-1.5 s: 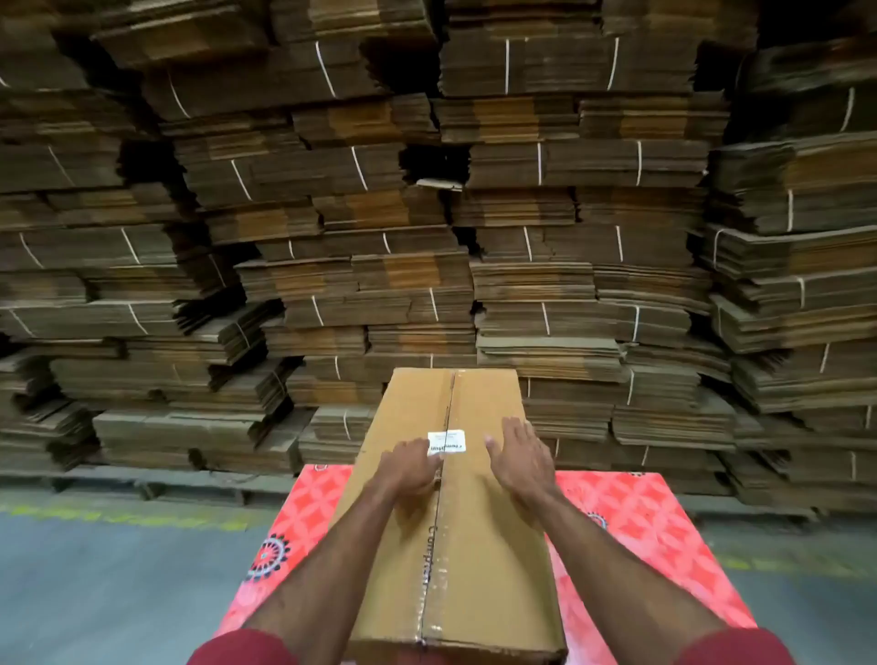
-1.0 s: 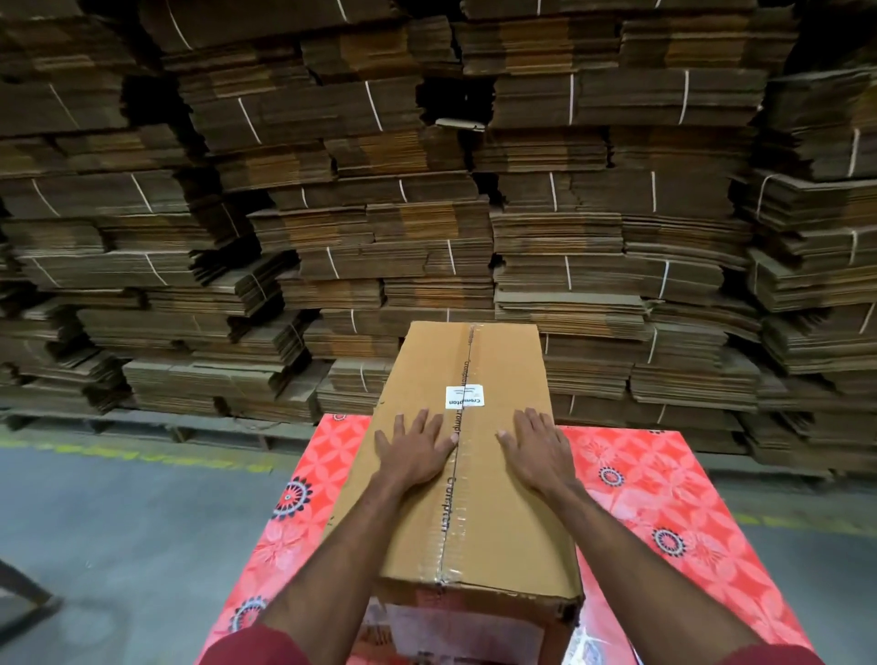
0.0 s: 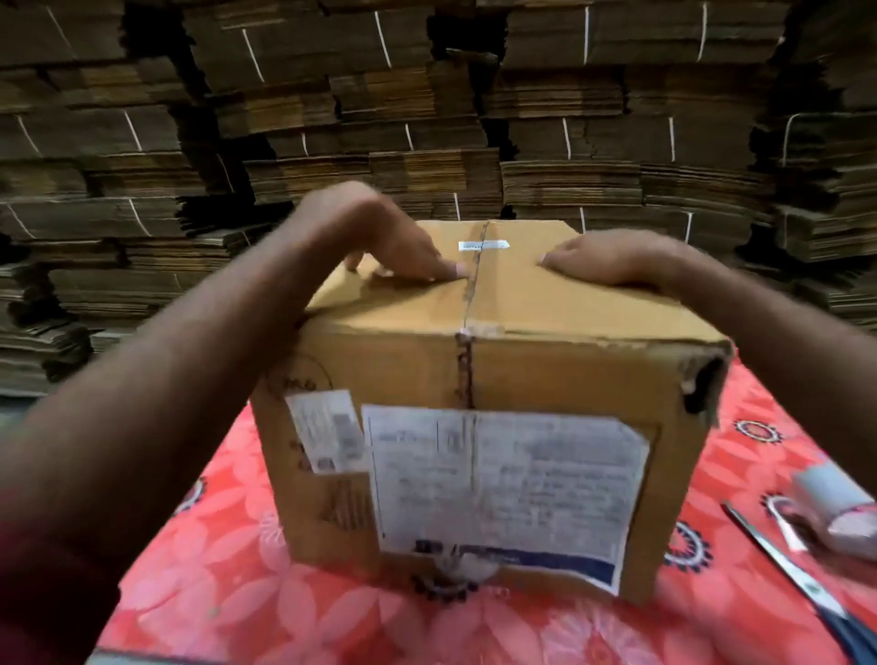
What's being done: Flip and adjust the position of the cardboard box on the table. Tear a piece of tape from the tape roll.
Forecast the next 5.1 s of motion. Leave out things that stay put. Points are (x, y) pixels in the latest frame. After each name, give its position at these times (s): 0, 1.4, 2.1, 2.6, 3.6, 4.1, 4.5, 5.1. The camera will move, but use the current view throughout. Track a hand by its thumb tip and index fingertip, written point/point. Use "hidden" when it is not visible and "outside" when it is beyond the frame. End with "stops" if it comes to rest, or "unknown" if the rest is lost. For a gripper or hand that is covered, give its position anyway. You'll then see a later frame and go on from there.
cardboard box with white labels: (482, 404) (473, 420) (451, 406) (453, 414) (456, 447) stops
roll of clear tape: (836, 507) (836, 507) (836, 507) (836, 507) (823, 476) (832, 476) (846, 479) outside
left hand: (465, 268)/(437, 277) (315, 428)/(235, 381) (332, 393)/(299, 380) (335, 407)/(283, 388) (813, 563)/(822, 563) (765, 526)/(777, 510) (778, 496)/(778, 502) (784, 450)/(786, 465)
right hand: (535, 254)/(550, 264) (759, 523)/(677, 423) (605, 496)/(648, 389) (607, 484)/(640, 389) (847, 529)/(837, 538) (812, 514)/(839, 551) (839, 505)/outside outside

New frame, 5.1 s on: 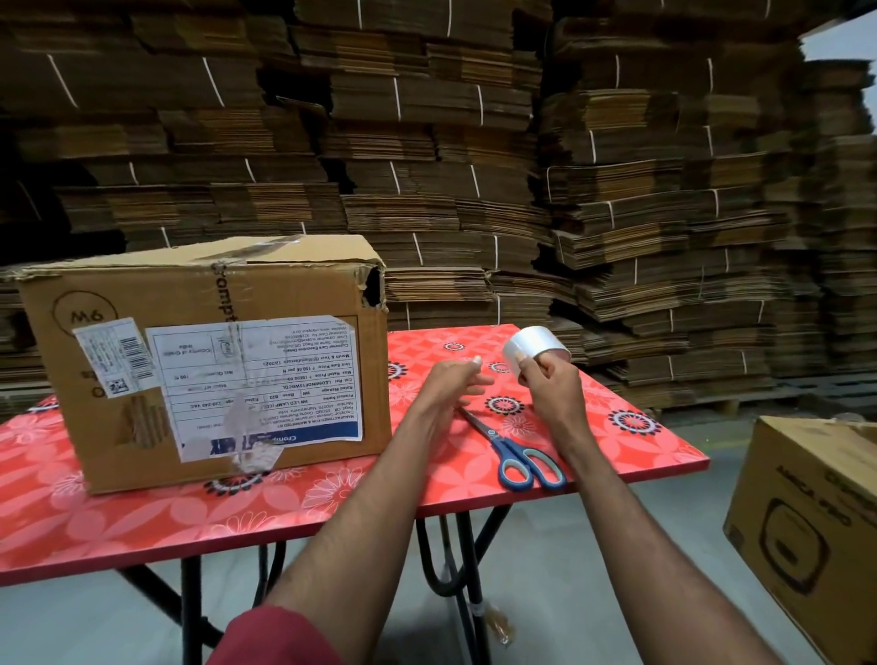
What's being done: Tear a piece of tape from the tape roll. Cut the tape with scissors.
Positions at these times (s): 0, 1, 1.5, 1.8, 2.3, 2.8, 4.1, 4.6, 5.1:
roll of clear tape: (536, 352) (529, 355) (561, 375) (568, 376) (565, 377) (603, 383) (603, 400) stops
blue-handled scissors: (511, 452) (511, 452) (511, 452) (511, 452) (511, 452) (511, 452) (502, 448) (526, 466) (543, 480)
left hand: (481, 358)/(486, 370) (482, 377)/(489, 379) (481, 377)/(492, 376) (469, 396)/(479, 395) (463, 415)/(473, 415) (457, 413)/(461, 412) (460, 394)/(468, 398) (469, 393)/(467, 398) (472, 401)/(476, 404)
right hand: (522, 357)/(526, 381) (548, 336)/(516, 361) (576, 331)/(554, 376) (570, 332)/(562, 373) (586, 313)/(566, 360) (608, 332)/(592, 374) (506, 447)/(526, 461) (549, 482)/(558, 472) (569, 499)/(585, 500)

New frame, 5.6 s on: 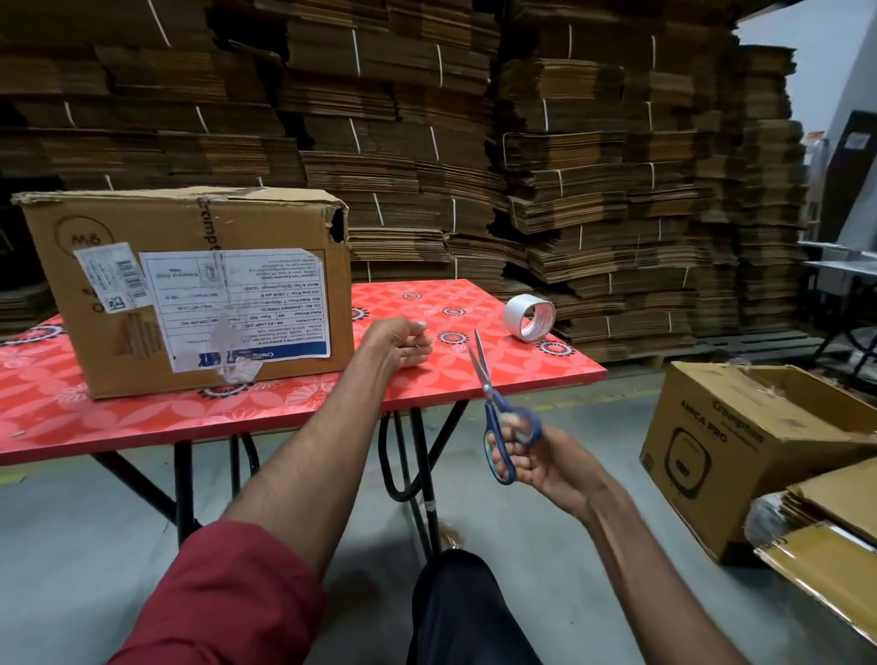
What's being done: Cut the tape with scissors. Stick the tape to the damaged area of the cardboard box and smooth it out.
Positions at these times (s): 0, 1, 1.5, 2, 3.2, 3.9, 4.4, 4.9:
blue-handled scissors: (496, 404) (488, 390) (470, 380) (459, 372) (444, 374) (448, 376) (436, 367) (436, 367)
cut piece of clear tape: hidden hidden hidden (419, 342) (409, 312) (392, 316) (384, 300) (382, 307)
left hand: (423, 334)/(425, 334) (412, 343)/(416, 342) (410, 342)/(414, 343) (408, 342)/(412, 343) (405, 314)/(403, 318) (393, 313)/(393, 317) (380, 297)/(381, 304) (370, 296)/(366, 300)
right hand: (499, 421)/(492, 442) (497, 396)/(494, 424) (477, 387)/(474, 410) (462, 375)/(461, 399) (442, 381)/(465, 383) (456, 360)/(464, 366) (381, 296)/(394, 296) (399, 286)/(396, 300)

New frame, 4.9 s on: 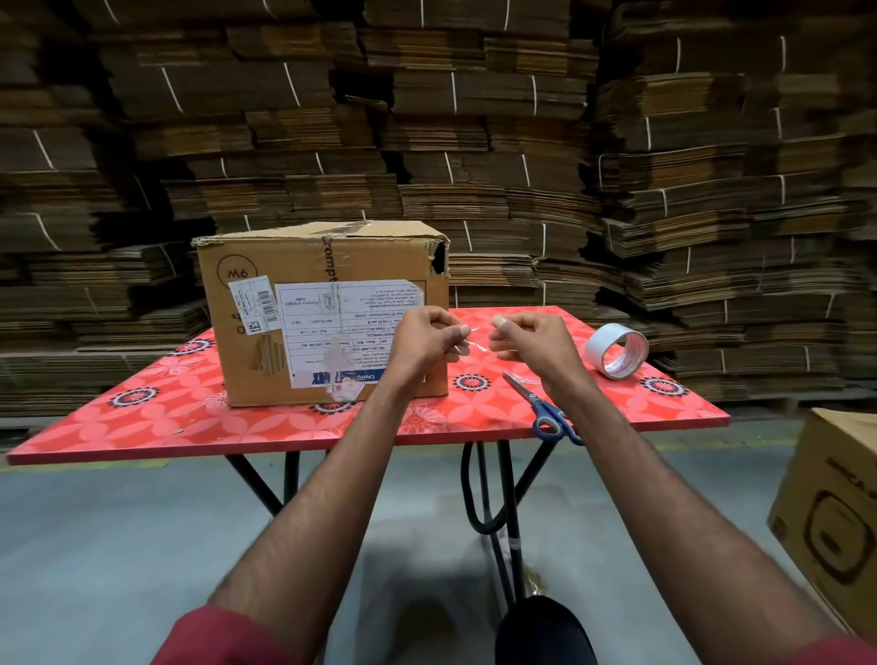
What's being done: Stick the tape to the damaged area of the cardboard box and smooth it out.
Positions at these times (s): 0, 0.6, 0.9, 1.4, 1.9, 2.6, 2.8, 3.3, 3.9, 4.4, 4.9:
cut piece of clear tape: (478, 337) (462, 320) (463, 302) (448, 269) (442, 259) (439, 257) stops
left hand: (467, 327)/(463, 331) (455, 315)/(452, 312) (452, 299)/(450, 299) (436, 263)/(428, 267) (432, 247)/(418, 244) (432, 240)/(411, 222) (428, 244)/(403, 213) (422, 257)/(402, 214) (420, 257)/(403, 216) (419, 259)/(403, 219) (415, 261)/(408, 223)
right hand: (497, 318)/(492, 331) (478, 304)/(478, 309) (474, 286)/(472, 288) (463, 257)/(460, 260) (454, 246)/(453, 248) (449, 248)/(447, 250) (447, 249)/(445, 250) (454, 256)/(453, 256) (449, 248)/(450, 239) (445, 230)/(444, 230) (409, 291)/(426, 246)

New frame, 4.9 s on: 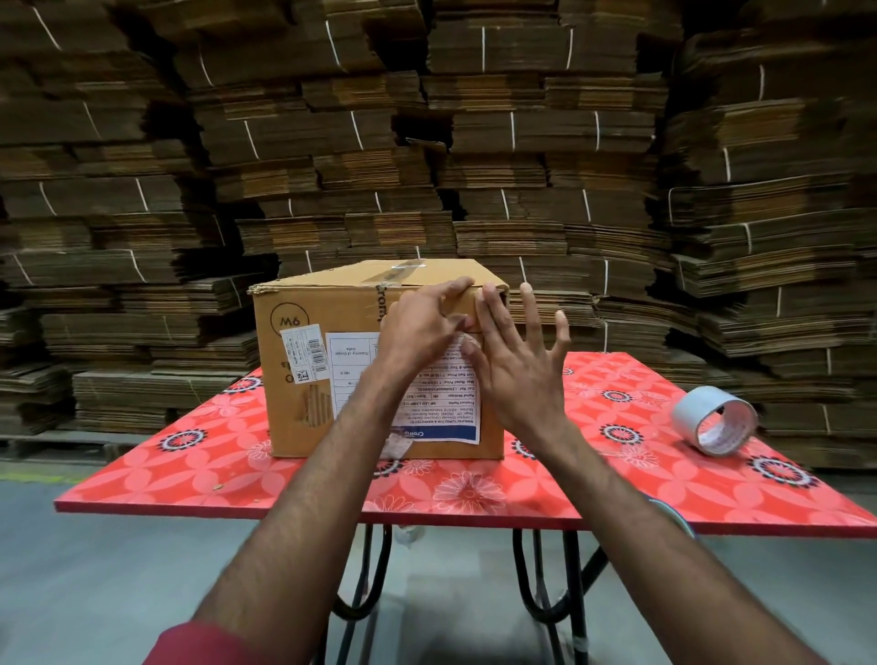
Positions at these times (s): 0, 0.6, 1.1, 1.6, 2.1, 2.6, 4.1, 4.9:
cardboard box with white labels: (381, 362) (381, 362) (381, 362) (381, 362) (381, 362) (381, 362) (380, 360) (356, 359)
left hand: (475, 313)/(469, 271) (473, 312)/(468, 270) (473, 312)/(468, 270) (475, 316)/(467, 272) (476, 315)/(467, 271) (472, 315)/(466, 271) (475, 315)/(466, 269) (429, 322)/(425, 274)
right hand: (468, 345)/(488, 296) (475, 413)/(494, 362) (504, 342)/(503, 292) (504, 317)/(509, 285) (503, 358)/(510, 324) (497, 360)/(502, 321) (477, 359)/(487, 318) (423, 386)/(464, 326)

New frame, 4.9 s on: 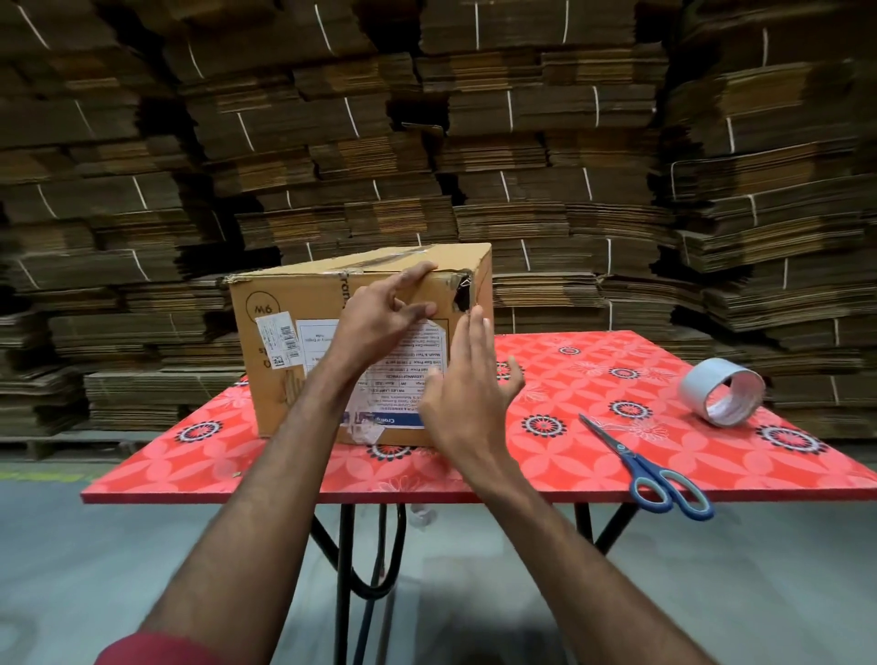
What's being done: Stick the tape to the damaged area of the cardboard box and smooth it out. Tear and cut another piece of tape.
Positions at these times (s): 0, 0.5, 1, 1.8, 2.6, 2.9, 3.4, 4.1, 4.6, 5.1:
roll of clear tape: (722, 392) (722, 392) (722, 392) (722, 392) (722, 392) (722, 392) (726, 385) (689, 362) (675, 326) (690, 310)
left hand: (436, 306)/(430, 258) (437, 306)/(432, 258) (458, 303)/(449, 256) (557, 380)/(557, 339) (623, 419)/(594, 421) (620, 421)/(609, 426) (612, 406)/(608, 418) (613, 406)/(609, 418) (631, 412)/(625, 423) (616, 379)/(615, 391)
right hand: (433, 368)/(471, 308) (464, 341)/(482, 293) (488, 296)/(494, 284) (558, 375)/(560, 372) (673, 424)/(657, 417) (662, 425)/(653, 412) (696, 399)/(694, 404) (669, 370)/(661, 378) (662, 337)/(652, 341) (676, 314)/(668, 312)

